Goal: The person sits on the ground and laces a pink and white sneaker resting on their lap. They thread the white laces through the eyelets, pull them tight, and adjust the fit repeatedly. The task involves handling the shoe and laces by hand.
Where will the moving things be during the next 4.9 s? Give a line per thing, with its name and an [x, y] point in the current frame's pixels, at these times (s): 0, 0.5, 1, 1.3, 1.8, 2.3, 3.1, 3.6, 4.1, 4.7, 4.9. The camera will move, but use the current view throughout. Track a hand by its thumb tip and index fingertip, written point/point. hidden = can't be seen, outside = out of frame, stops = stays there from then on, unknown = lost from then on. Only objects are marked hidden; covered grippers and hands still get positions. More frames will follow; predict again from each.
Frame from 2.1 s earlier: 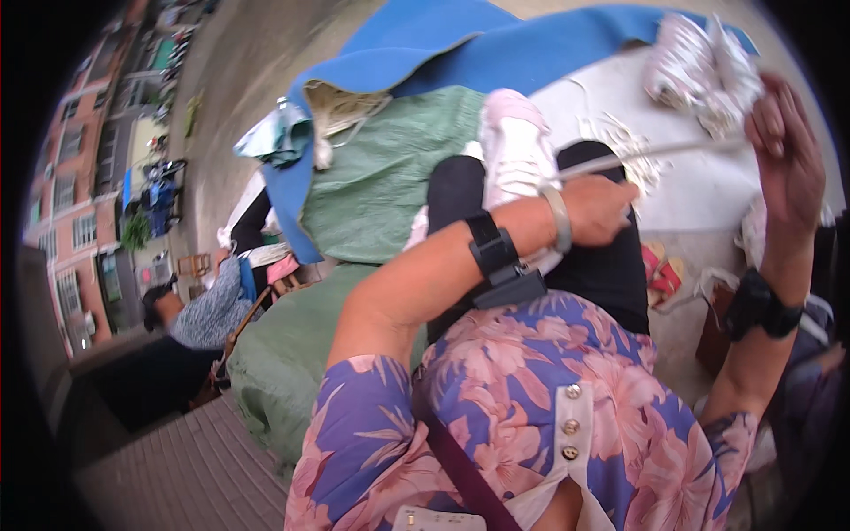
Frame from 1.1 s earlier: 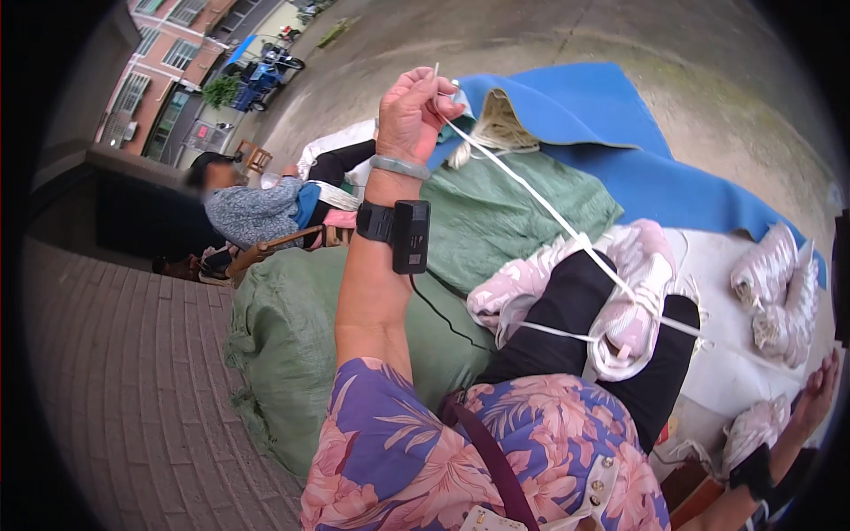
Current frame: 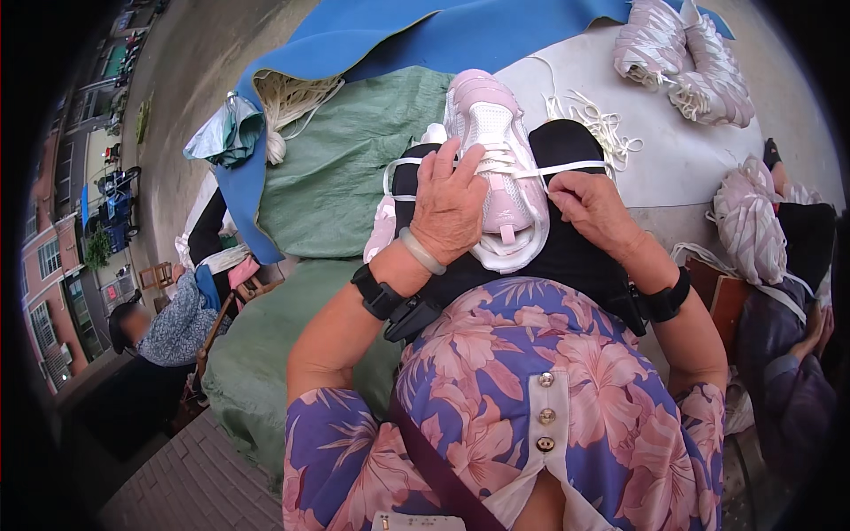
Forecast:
white shoelace: [518, 171] [520, 171] [509, 166] [504, 163] [498, 163] [499, 157] [500, 167] [514, 175] [515, 177] [570, 182] [585, 181]
left hand: [478, 197]/[475, 189] [489, 187]/[487, 182] [493, 179]/[494, 172] [492, 180]/[493, 173] [486, 189]/[487, 177] [497, 179]/[491, 169] [471, 207]/[440, 195] [482, 192]/[465, 178] [475, 188]/[470, 180] [543, 190]/[538, 183] [551, 185]/[547, 188]
right hand: [554, 194]/[555, 196] [555, 192]/[557, 196] [542, 188]/[529, 168] [520, 192]/[515, 182] [507, 193]/[509, 186] [521, 186]/[524, 174] [532, 181]/[541, 178] [622, 197]/[634, 196] [646, 156]/[645, 159] [629, 115]/[619, 129] [688, 80]/[680, 86]

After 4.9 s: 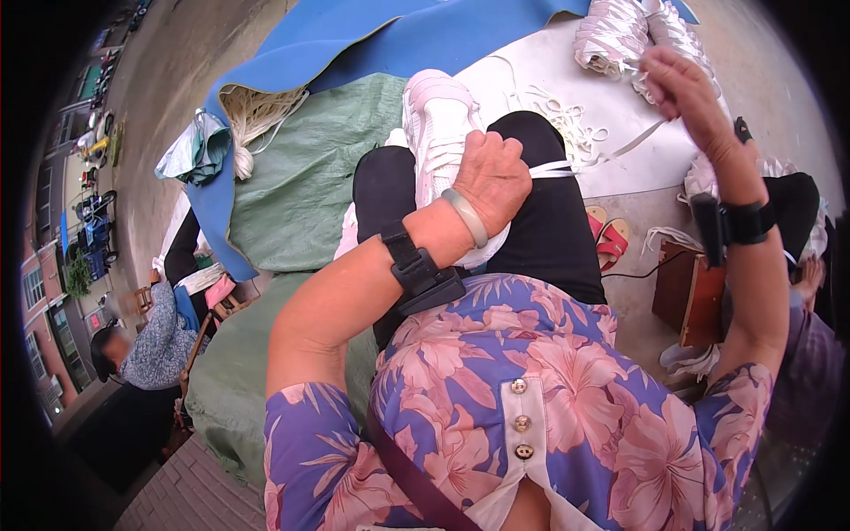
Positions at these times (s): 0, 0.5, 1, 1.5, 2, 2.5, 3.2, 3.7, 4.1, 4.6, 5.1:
white shoelace: [547, 170] [538, 151] [458, 175] [474, 164] [462, 156] [466, 154] [458, 156] [458, 155] [458, 168] [466, 168] [467, 164]
left hand: [513, 178]/[509, 181] [523, 169]/[508, 162] [614, 228]/[613, 216] [517, 217]/[518, 212] [455, 202]/[456, 180] [447, 203]/[457, 180] [441, 196]/[450, 171] [457, 182]/[453, 173] [389, 176]/[385, 176] [363, 196]/[356, 174] [424, 179]/[422, 175]
right hand: [646, 60]/[640, 67] [719, 35]/[707, 31] [689, 11]/[682, 11] [539, 94]/[533, 97] [490, 194]/[486, 185] [497, 181]/[494, 172] [492, 179]/[483, 169] [484, 174]/[481, 167] [506, 153]/[500, 140] [508, 142]/[504, 136] [503, 144]/[490, 145]

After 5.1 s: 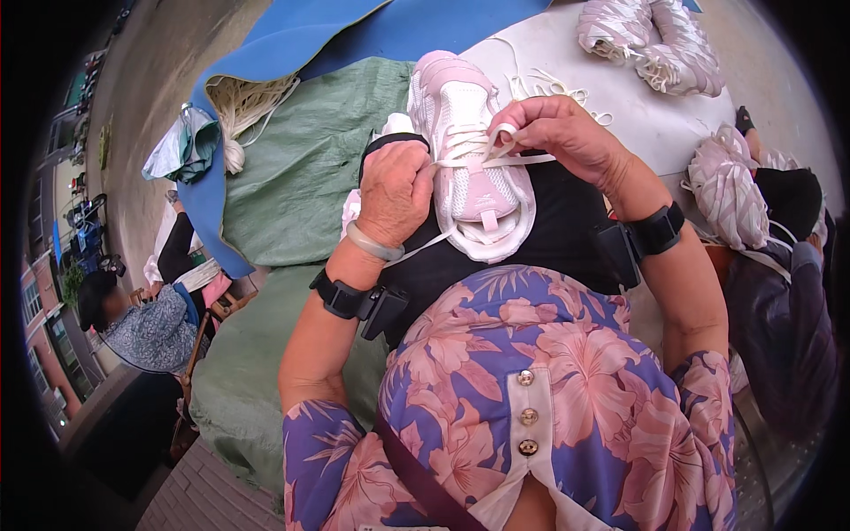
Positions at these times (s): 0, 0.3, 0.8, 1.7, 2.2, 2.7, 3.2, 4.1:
left hand: [429, 168]/[427, 164] [426, 166]/[425, 167] [360, 198]/[366, 188] [423, 192]/[428, 167] [355, 226]/[361, 220] [198, 244]/[195, 240] [400, 183]/[410, 188] [424, 169]/[426, 168]
right hand: [515, 132]/[500, 133] [509, 131]/[495, 129] [486, 145]/[508, 152] [554, 172]/[556, 166] [618, 163]/[615, 155] [750, 110]/[749, 106] [548, 154]/[544, 165] [521, 150]/[522, 149]

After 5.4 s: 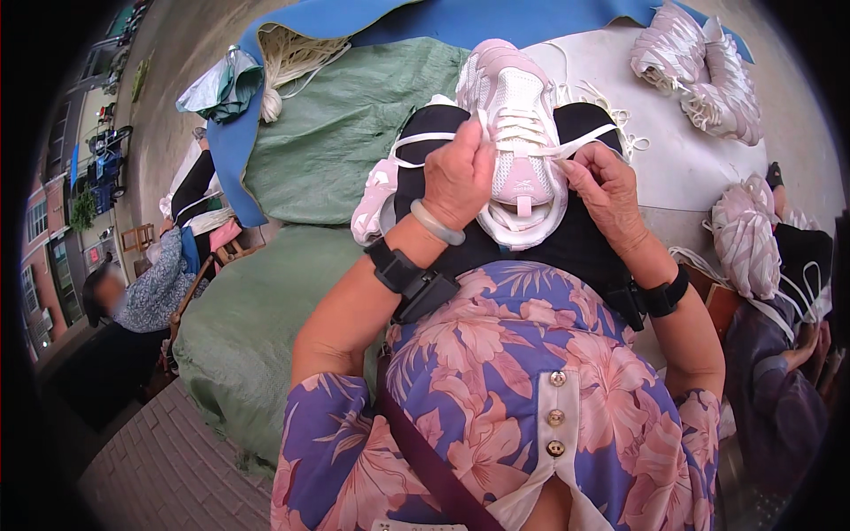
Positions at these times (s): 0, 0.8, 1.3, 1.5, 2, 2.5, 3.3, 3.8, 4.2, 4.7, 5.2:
white shoelace: [522, 145] [506, 134] [524, 144] [525, 151] [522, 147] [520, 147] [512, 150] [514, 149] [511, 147] [539, 141] [535, 136]
left hand: [493, 145]/[483, 137] [491, 171]/[495, 155] [504, 180]/[497, 164] [493, 179]/[488, 162] [471, 129]/[469, 119] [467, 106]/[483, 132] [484, 168]/[477, 151] [485, 169]/[483, 149] [482, 166]/[478, 146] [524, 162]/[526, 151] [530, 160]/[532, 149]
right hand: [566, 165]/[575, 170] [511, 165]/[513, 161] [576, 212]/[575, 204] [666, 259]/[668, 258] [633, 228]/[631, 204] [587, 218]/[586, 208] [572, 220]/[576, 202] [621, 247]/[610, 228] [603, 259]/[606, 231] [541, 179]/[554, 147] [549, 176]/[546, 152]

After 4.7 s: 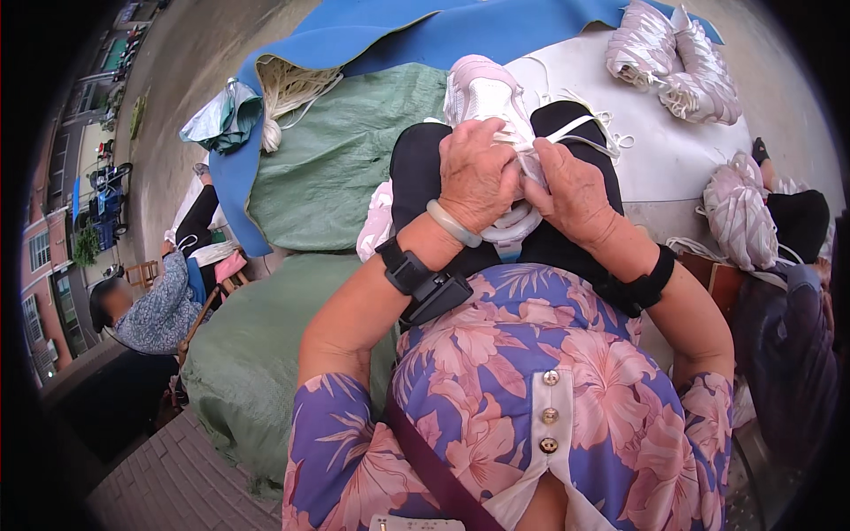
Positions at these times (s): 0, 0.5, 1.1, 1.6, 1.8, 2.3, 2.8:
white shoelace: [523, 143] [519, 140] [497, 159] [503, 161] stops
left hand: [512, 165]/[512, 154] [517, 163]/[518, 152] [313, 233]/[308, 235] [449, 187]/[448, 170] [464, 193]/[461, 186] [425, 240]/[428, 237] [397, 215]/[405, 207]
right hand: [529, 180]/[538, 147] [537, 176]/[531, 153] [532, 189]/[534, 159] [538, 156]/[542, 152] [538, 154]/[536, 152] [551, 198]/[557, 178] [593, 185]/[590, 179]

